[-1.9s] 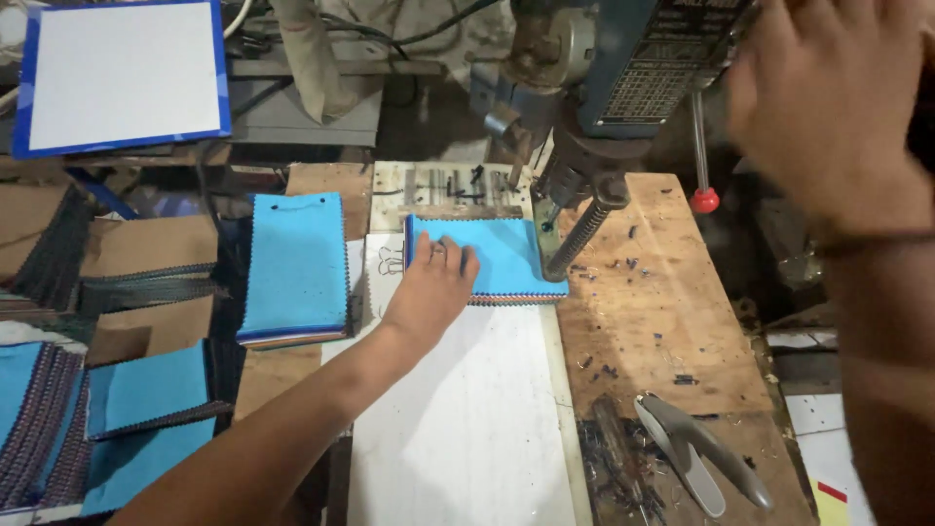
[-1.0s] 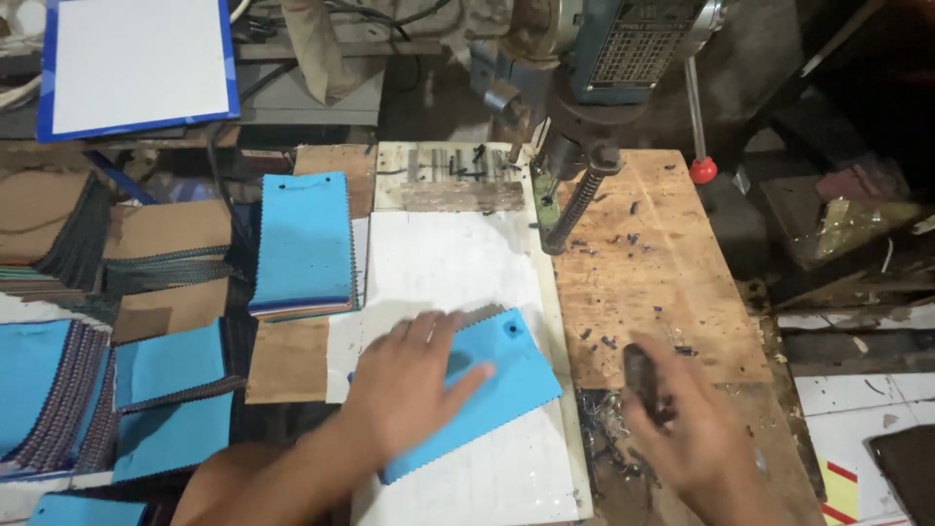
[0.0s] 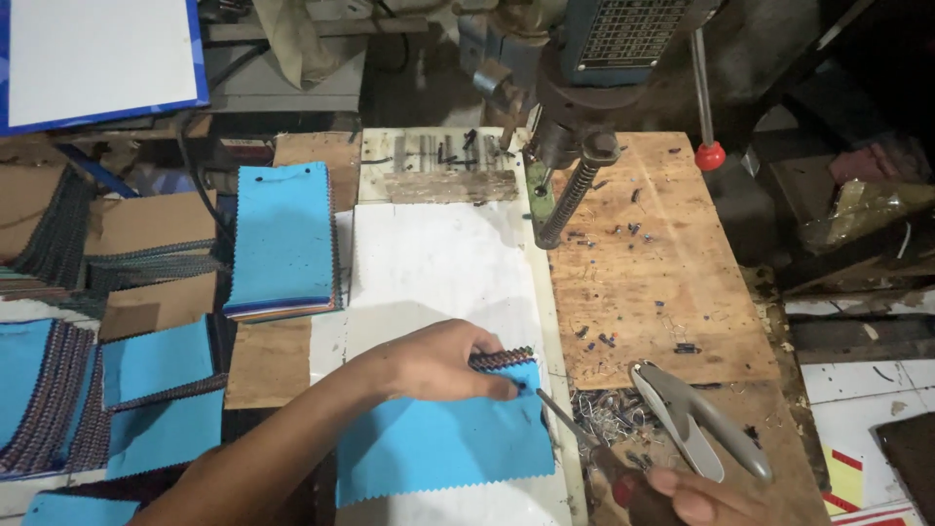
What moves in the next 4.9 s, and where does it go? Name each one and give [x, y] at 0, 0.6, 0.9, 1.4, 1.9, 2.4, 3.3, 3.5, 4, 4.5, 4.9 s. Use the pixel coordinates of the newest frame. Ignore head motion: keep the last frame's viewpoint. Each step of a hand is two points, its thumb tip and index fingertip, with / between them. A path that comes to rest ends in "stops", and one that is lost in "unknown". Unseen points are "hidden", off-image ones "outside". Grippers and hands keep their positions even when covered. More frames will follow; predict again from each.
blue and green fabric swatch stack: [443, 431] [439, 428] [439, 426] [465, 407] [463, 409] [465, 402] [469, 302] [480, 255] [472, 233] stops
screwdriver with dark red handle: [599, 428] [553, 444] [535, 438] [618, 408] hidden hidden hidden [620, 393] stops
left hand: [518, 392]/[495, 388] [518, 382]/[503, 382] [511, 374]/[509, 375] [528, 357]/[528, 339] [448, 350]/[439, 317] [407, 481]/[389, 417] [403, 354]/[404, 304] [413, 308]/[412, 257] [409, 286]/[407, 235] [419, 286]/[412, 231] [416, 287]/[419, 236]

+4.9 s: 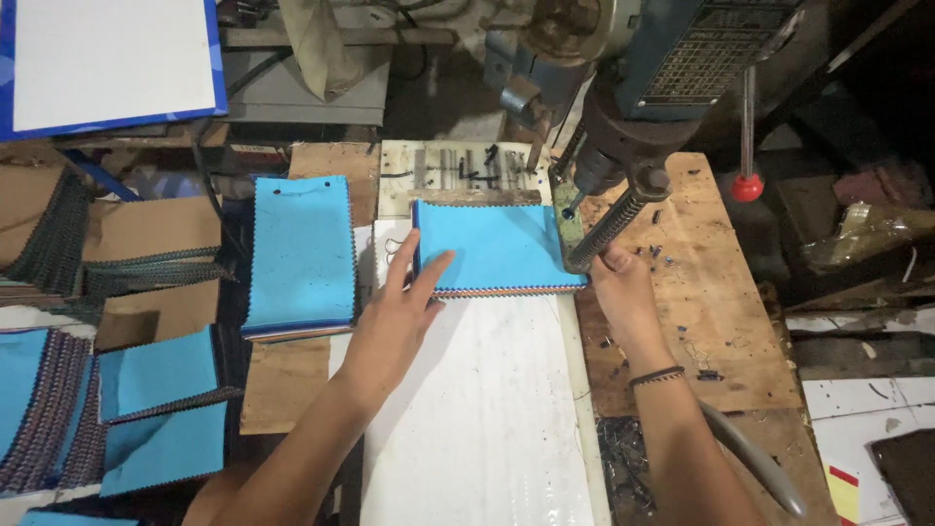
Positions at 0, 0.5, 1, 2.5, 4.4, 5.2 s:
drill press feed lever with red knobs: [748, 129] [748, 129] [748, 129] [813, 78] [855, 87] [806, 107]
left hand: [439, 305]/[444, 254] [436, 303]/[441, 258] [430, 298]/[441, 258] [475, 308]/[459, 249] [483, 303]/[464, 226] [481, 306]/[461, 231]
right hand: [578, 242]/[577, 240] [578, 240]/[580, 238] [578, 250]/[572, 241] [815, 18]/outside [850, 191]/outside [853, 79]/[815, 73]

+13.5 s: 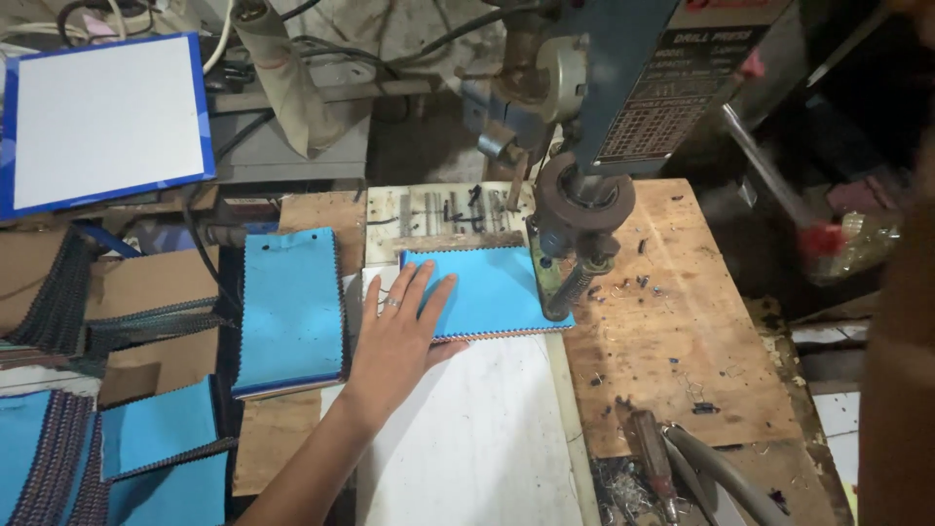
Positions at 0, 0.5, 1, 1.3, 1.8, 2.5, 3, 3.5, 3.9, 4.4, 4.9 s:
blue and green fabric swatch stack: [485, 292] [485, 293] [482, 294] [483, 291] [467, 488] outside outside outside outside [487, 516] [503, 508]
screwdriver with dark red handle: [656, 463] [656, 463] [656, 463] [656, 463] [636, 432] outside outside outside outside [582, 492] [603, 495]
left hand: [467, 344]/[453, 280] [465, 346]/[453, 280] [404, 344]/[447, 294] [432, 320]/[448, 303] outside outside/[498, 469] [543, 499]/[513, 453] [540, 486]/[517, 437] [536, 478]/[521, 447] [536, 437]/[522, 393] [546, 430]/[526, 375]

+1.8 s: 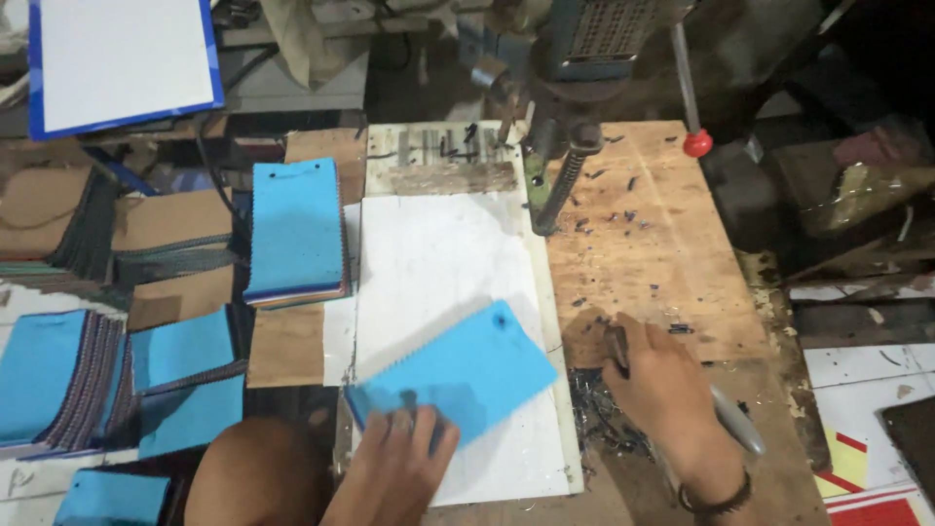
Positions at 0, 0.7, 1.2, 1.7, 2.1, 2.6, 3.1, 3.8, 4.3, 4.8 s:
blue and green fabric swatch stack: [456, 380] [460, 429] [460, 431] [458, 427] [459, 426] [473, 401] [487, 394] [488, 392] [477, 374] [473, 385]
screwdriver with dark red handle: [618, 351] [676, 446] [596, 453] [563, 430] [549, 391] [551, 365] [571, 373] [570, 364] [664, 366] [610, 360]
left hand: [435, 440]/[431, 439] [510, 405]/[483, 361] [519, 376]/[499, 352] [519, 371]/[503, 342] [516, 367]/[506, 350] [518, 334]/[509, 303] [527, 328]/[513, 284] [529, 325]/[515, 286] [508, 299]/[502, 279] [507, 310]/[495, 274]
right hand: [611, 365]/[622, 315] [738, 447]/[699, 437] [697, 514]/[664, 475] [573, 486]/[579, 432] [563, 400]/[565, 403] [564, 387]/[565, 356] [571, 407]/[579, 358] [556, 383]/[568, 348] [675, 415]/[671, 360] [601, 373]/[617, 337]

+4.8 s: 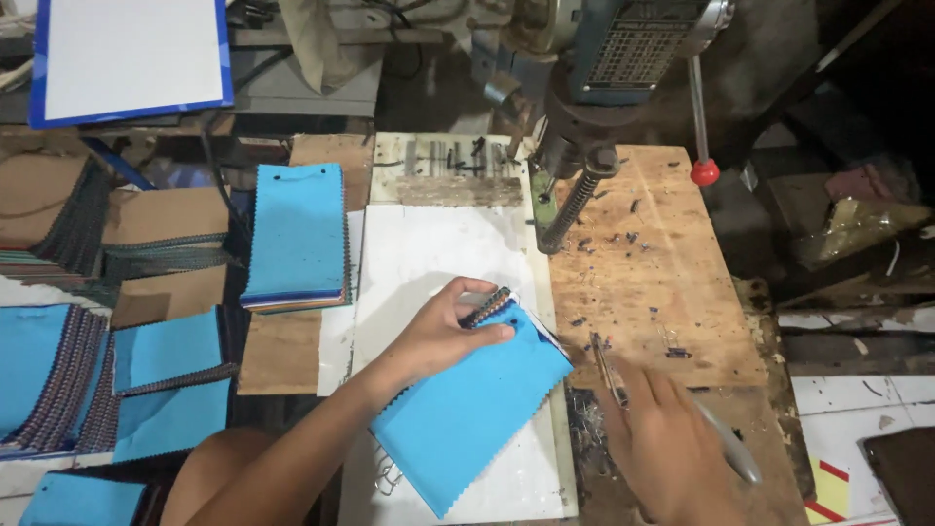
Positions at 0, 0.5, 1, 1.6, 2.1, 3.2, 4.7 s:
blue and green fabric swatch stack: [472, 405] [471, 411] [498, 406] [463, 344] [478, 359] [463, 361] [461, 361]
screwdriver with dark red handle: [614, 389] [573, 402] [573, 402] [573, 402] [573, 402] hidden hidden
left hand: [510, 331]/[498, 293] [526, 359]/[498, 287] [443, 437]/[424, 393] [387, 381]/[400, 368] [436, 428]/[423, 338] [381, 408]/[354, 383] [387, 400]/[353, 366]
right hand: [600, 399]/[617, 363] [514, 343]/[509, 303] [557, 356]/[534, 304] [540, 387]/[536, 364] [536, 417]/[541, 370] [528, 347]/[561, 338] [532, 342]/[546, 344]

